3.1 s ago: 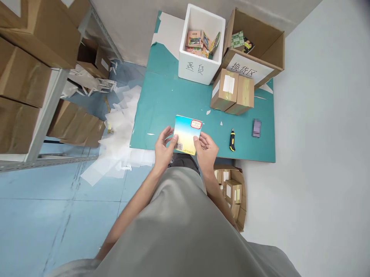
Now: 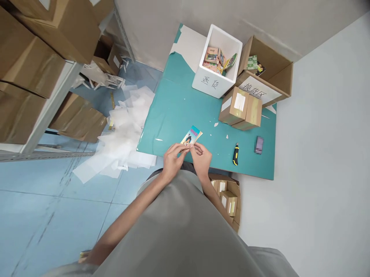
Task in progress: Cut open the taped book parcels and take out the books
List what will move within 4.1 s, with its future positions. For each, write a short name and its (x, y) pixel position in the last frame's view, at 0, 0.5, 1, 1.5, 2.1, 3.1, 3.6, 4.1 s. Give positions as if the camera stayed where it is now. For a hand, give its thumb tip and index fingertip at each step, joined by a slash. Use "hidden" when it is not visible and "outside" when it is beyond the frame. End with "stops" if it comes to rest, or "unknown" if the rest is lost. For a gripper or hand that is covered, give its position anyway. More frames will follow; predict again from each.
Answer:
small blue and yellow picture book: (191, 137) (187, 144) (187, 149) (183, 161) (210, 59) stops
taped cardboard parcel with white labels: (234, 106) (234, 106) (234, 106) (234, 106) (234, 106) (234, 106) (234, 103) (212, 139)
left hand: (190, 151)/(191, 150) (180, 146)/(179, 142) (182, 151)/(180, 150) (188, 160)/(182, 167) (221, 94)/(217, 66) (237, 124)/(233, 112) (237, 116)/(229, 102) (195, 151)/(203, 129)
right hand: (190, 145)/(189, 144) (196, 148)/(195, 146) (200, 153)/(201, 152) (204, 164)/(197, 169) (244, 127)/(242, 115) (219, 155)/(222, 152) stops

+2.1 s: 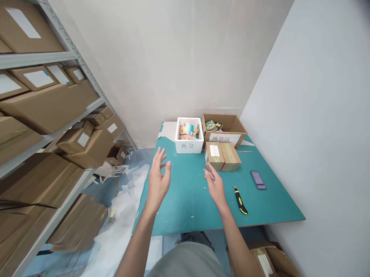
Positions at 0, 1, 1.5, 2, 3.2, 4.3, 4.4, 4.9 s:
taped cardboard parcel with white labels: (214, 155) (214, 155) (212, 152) (205, 192) (188, 212) (188, 202) (191, 205) (196, 206)
left hand: (170, 162)/(165, 149) (219, 168)/(212, 159) (220, 161)/(208, 152) (191, 211)/(192, 184) (177, 230)/(174, 223) (167, 213)/(167, 218) (168, 210)/(167, 215) (178, 210)/(178, 218)
right hand: (206, 172)/(206, 163) (223, 207)/(226, 202) stops

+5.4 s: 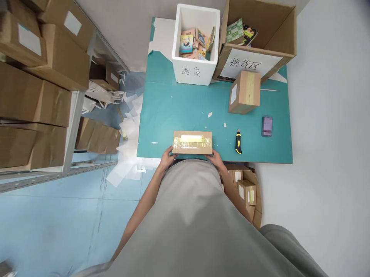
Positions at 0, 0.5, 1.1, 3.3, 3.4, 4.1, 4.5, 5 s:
taped cardboard parcel with white labels: (193, 143) (193, 137) (195, 130) (173, 135) (173, 135) (192, 128) (189, 133) (194, 136)
left hand: (176, 154)/(177, 147) (176, 140)/(176, 138) (177, 141)/(177, 139) (160, 147)/(161, 145) (160, 147)/(161, 145) (174, 140)/(175, 136) (171, 148)/(171, 145) (179, 138)/(176, 135)
right hand: (204, 154)/(205, 149) (211, 140)/(208, 143) (212, 138)/(211, 137) (154, 147)/(155, 140) (155, 146)/(156, 139) (211, 134)/(211, 129) (203, 147)/(205, 148) (212, 137)/(212, 138)

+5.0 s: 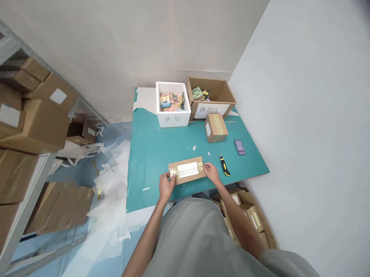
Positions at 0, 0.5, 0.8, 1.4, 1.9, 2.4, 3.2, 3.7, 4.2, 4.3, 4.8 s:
taped cardboard parcel with side label: (216, 128) (218, 125) (216, 125) (201, 124) stops
black and yellow utility knife: (224, 166) (224, 166) (224, 166) (224, 166) (221, 165) (215, 164) (186, 171) (184, 170) (187, 168) (188, 168) (215, 159)
left hand: (174, 175)/(170, 173) (208, 162)/(200, 153) (206, 162)/(202, 154) (205, 162)/(204, 157) (207, 160)/(205, 154) (182, 173)/(174, 163) stops
right hand: (203, 166)/(204, 167) (212, 135)/(223, 130) (210, 135)/(220, 129) (205, 140)/(213, 134) (221, 163)/(221, 161) (212, 159)/(212, 164) (182, 174)/(183, 172) (180, 172)/(182, 171) (183, 169)/(183, 170) (184, 169)/(183, 170) (212, 161)/(212, 163)

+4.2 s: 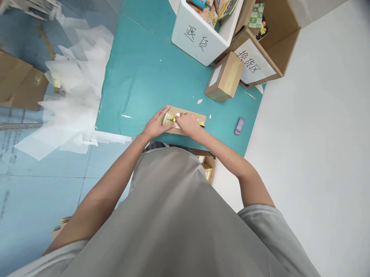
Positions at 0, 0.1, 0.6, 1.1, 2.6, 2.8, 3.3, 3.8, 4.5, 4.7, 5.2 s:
taped cardboard parcel with white labels: (184, 122) (185, 121) (185, 123) (178, 121) (201, 123) stops
black and yellow utility knife: (184, 122) (183, 121) (211, 128) (211, 132) (221, 136) (207, 140) (194, 132) (191, 134) (191, 139) (187, 132) (183, 136)
left hand: (174, 127)/(169, 106) (175, 127)/(169, 106) (177, 126)/(168, 107) (170, 124)/(159, 105) (196, 114)/(193, 112) (195, 115)/(192, 112) stops
right hand: (180, 120)/(178, 121) (181, 121)/(178, 121) (212, 128)/(211, 130) (217, 129)/(215, 131) (224, 129)/(221, 126) (210, 132)/(209, 127) (194, 132)/(194, 124) (194, 135)/(194, 129) (199, 141)/(197, 133) (197, 136)/(195, 128) (198, 142)/(193, 135)

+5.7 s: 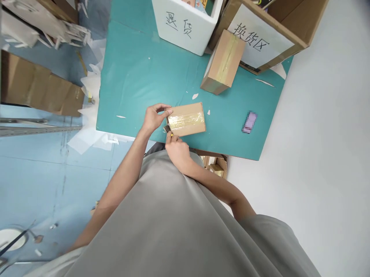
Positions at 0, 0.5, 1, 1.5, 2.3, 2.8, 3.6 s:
taped cardboard parcel with white labels: (186, 120) (188, 117) (188, 118) (189, 118) (183, 119) (165, 116) (182, 121)
black and yellow utility knife: (171, 135) (214, 128) (208, 123) (207, 133) (212, 137) (193, 131) (196, 121)
left hand: (174, 110)/(171, 109) (182, 107)/(177, 100) (187, 111)/(180, 103) (187, 111)/(181, 104) (182, 112)/(176, 99) (141, 107)/(136, 107) (167, 123)/(167, 113)
right hand: (174, 141)/(171, 132) (213, 126)/(213, 120) (207, 123)/(210, 117) (207, 134)/(209, 131) (209, 132)/(208, 135) (191, 121)/(190, 128) (191, 121)/(194, 122)

